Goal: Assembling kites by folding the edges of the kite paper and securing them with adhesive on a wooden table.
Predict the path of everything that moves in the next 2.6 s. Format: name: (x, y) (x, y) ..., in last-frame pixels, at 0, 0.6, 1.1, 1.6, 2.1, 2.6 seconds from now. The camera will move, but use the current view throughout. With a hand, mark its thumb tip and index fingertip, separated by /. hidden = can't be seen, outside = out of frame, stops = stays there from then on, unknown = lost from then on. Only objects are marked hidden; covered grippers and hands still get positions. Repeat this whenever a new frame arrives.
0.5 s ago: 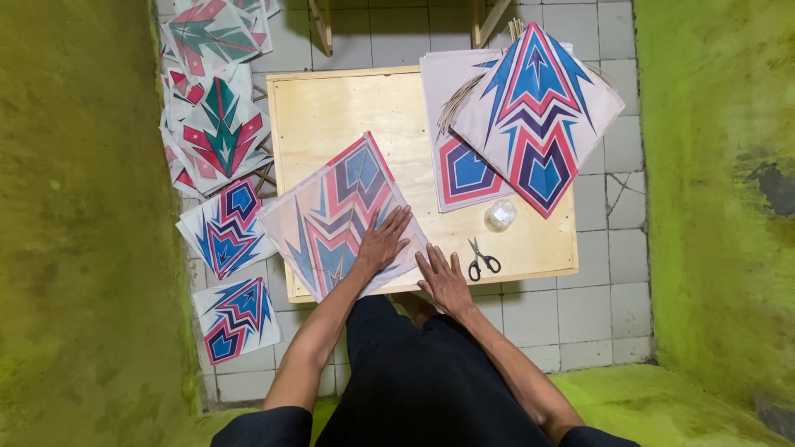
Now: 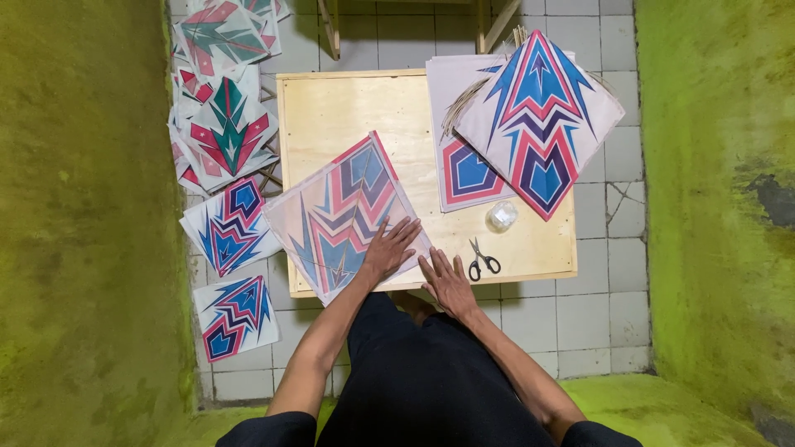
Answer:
left hand: (417, 251)/(421, 227) (417, 253)/(425, 229) (413, 246)/(420, 223) (413, 242)/(420, 219) (404, 218)/(405, 195) (399, 211)/(400, 187)
right hand: (420, 283)/(417, 256) (417, 283)/(416, 255) (415, 281)/(413, 254) (413, 274)/(412, 247) (408, 266)/(408, 240) (405, 256)/(405, 229)

